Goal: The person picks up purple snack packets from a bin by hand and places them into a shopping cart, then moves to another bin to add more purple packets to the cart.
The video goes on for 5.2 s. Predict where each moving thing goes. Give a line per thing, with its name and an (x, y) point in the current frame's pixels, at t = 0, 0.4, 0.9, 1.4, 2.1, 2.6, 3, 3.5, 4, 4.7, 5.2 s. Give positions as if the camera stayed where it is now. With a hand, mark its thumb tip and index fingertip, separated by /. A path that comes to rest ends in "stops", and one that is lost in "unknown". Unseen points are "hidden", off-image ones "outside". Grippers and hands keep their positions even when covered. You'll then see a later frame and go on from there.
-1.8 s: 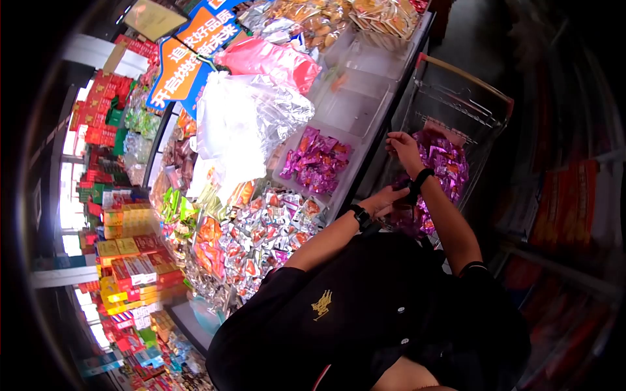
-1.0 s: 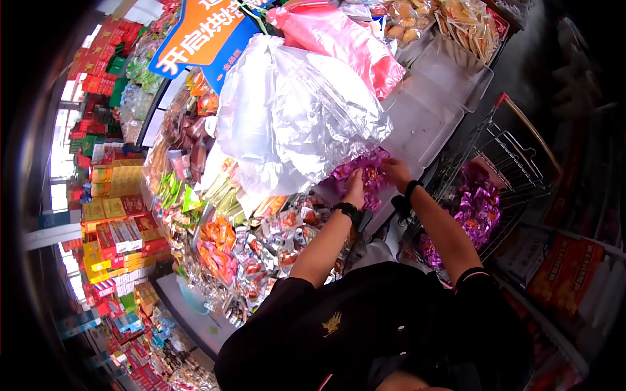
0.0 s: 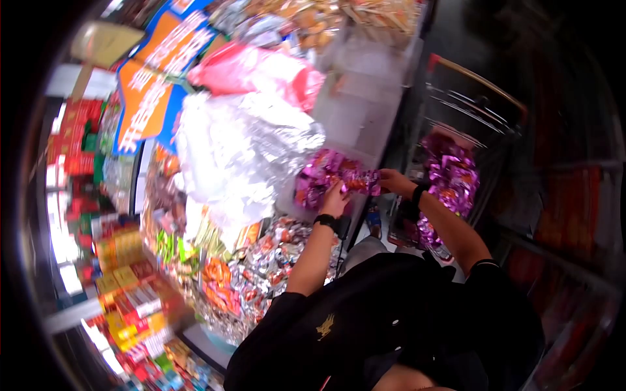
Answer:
purple snack packet: (362, 182) (422, 207) (454, 205) hidden hidden hidden hidden hidden hidden hidden hidden
purple snack packet: hidden hidden hidden hidden hidden (318, 170) (349, 176) (454, 206) (495, 227) hidden hidden
left hand: (340, 182)/(342, 179) (411, 208)/(413, 207) (429, 199)/(430, 189) (357, 205)/(358, 202) (315, 176)/(316, 177) (319, 175)/(317, 176) (340, 194)/(341, 193) (431, 206)/(432, 202) (478, 228)/(482, 221) outside outside/(536, 389)
right hand: (376, 180)/(371, 179) (437, 204)/(436, 199) (473, 207)/(476, 198) (424, 190)/(424, 183) (330, 162)/(327, 154) (326, 167)/(323, 160) (360, 173)/(358, 163) (460, 207)/(459, 198) (482, 227)/(481, 221) (577, 349)/(579, 351) (574, 360)/(578, 361)

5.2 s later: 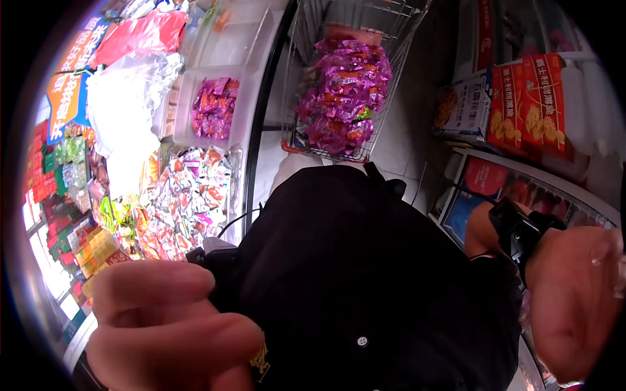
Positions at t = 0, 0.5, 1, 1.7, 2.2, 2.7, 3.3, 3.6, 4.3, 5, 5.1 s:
purple snack packet: hidden hidden hidden hidden hidden hidden (214, 91) (210, 91) (252, 92) (344, 84) (335, 85)

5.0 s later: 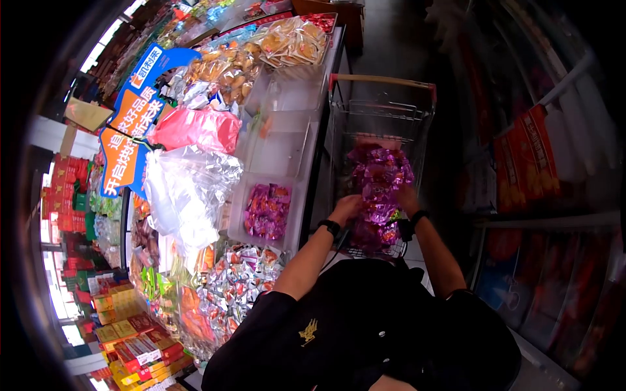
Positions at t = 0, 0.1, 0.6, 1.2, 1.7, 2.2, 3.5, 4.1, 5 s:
purple snack packet: hidden hidden hidden (267, 211) (268, 205) (278, 202) hidden hidden hidden
purple snack packet: hidden hidden hidden hidden hidden hidden hidden (269, 199) (279, 191)
left hand: (359, 199)/(362, 197) (345, 214)/(349, 212) (285, 228)/(285, 223) (268, 217)/(272, 215) (268, 210)/(271, 209) (266, 207)/(269, 207) (288, 224)/(290, 219) (270, 206)/(274, 205) (271, 200)/(273, 198)
right hand: (394, 191)/(395, 186) (385, 197)/(385, 196) (312, 207)/(313, 204) (262, 210)/(264, 210) (272, 205)/(271, 204) (285, 198)/(287, 195) (337, 192)/(337, 189) (273, 196)/(275, 197) (282, 188)/(283, 188)

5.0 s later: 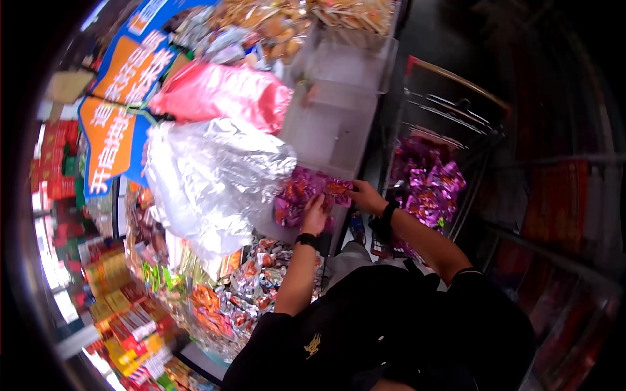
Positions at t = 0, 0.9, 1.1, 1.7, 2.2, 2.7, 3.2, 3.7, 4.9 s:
purple snack packet: (336, 191) (441, 213) hidden hidden hidden hidden hidden hidden hidden
purple snack packet: hidden hidden hidden hidden (314, 198) (310, 197) (354, 207) (439, 211) hidden
left hand: (321, 197)/(323, 194) (420, 220)/(422, 211) (390, 227)/(390, 220) (317, 218)/(320, 216) (326, 205)/(328, 204) (324, 204)/(320, 197) (350, 221)/(347, 215) (429, 218)/(431, 213) (307, 221)/(307, 220)
right hand: (347, 192)/(346, 190) (460, 214)/(462, 205) (442, 215)/(440, 208) (339, 204)/(336, 199) (304, 187)/(307, 187) (308, 190)/(313, 181) (369, 198)/(370, 195) (455, 209)/(456, 199) (321, 216)/(321, 212)

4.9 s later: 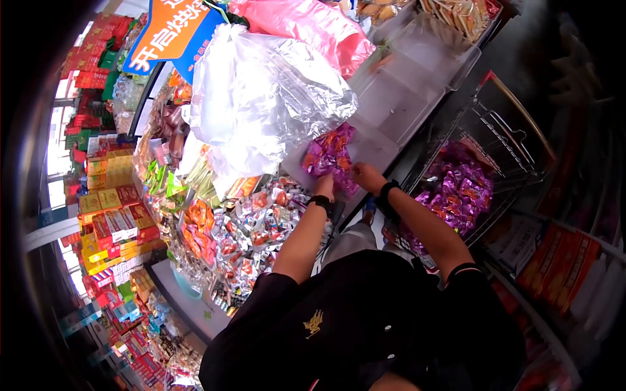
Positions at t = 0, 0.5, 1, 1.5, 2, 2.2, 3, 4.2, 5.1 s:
purple snack packet: hidden (341, 175) (339, 169) (412, 216) (465, 221) (461, 215) hidden hidden hidden
purple snack packet: hidden hidden hidden hidden hidden hidden hidden (343, 169) (423, 225)
left hand: (334, 177)/(333, 176) (336, 171)/(331, 173) (332, 162)/(333, 162) (407, 206)/(407, 205) (446, 215)/(450, 208) (418, 218)/(422, 211) (344, 178)/(348, 176) (343, 170)/(347, 172) (416, 231)/(417, 226)
right hand: (354, 175)/(355, 171) (337, 178)/(338, 172) (345, 175)/(347, 171) (432, 218)/(433, 218) (482, 228)/(486, 223) (474, 229)/(476, 226) (384, 172)/(383, 167) (346, 165)/(351, 168) (439, 226)/(437, 220)

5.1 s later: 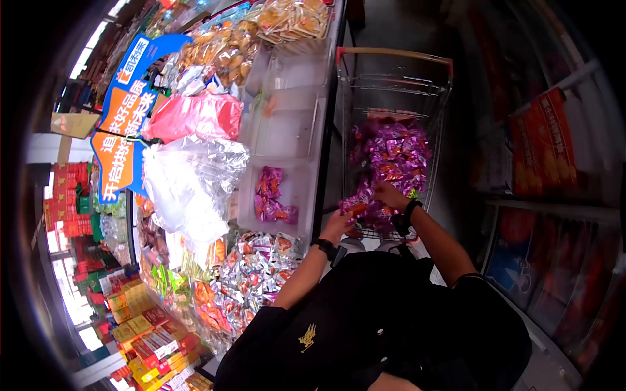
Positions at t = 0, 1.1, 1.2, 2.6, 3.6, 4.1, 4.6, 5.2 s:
purple snack packet: hidden hidden hidden (261, 202) (385, 188) hidden hidden hidden
left hand: (352, 213)/(353, 208) (308, 212)/(310, 207) (302, 214)/(301, 209) (264, 207)/(263, 206) (378, 193)/(377, 190) (339, 203)/(338, 196) (280, 217)/(279, 213) (267, 207)/(269, 207)
right hand: (372, 196)/(372, 193) (351, 184)/(350, 184) (334, 187)/(333, 185) (264, 194)/(264, 194) (403, 183)/(403, 179) (393, 180)/(392, 177) (310, 190)/(308, 187) (286, 207)/(285, 206)

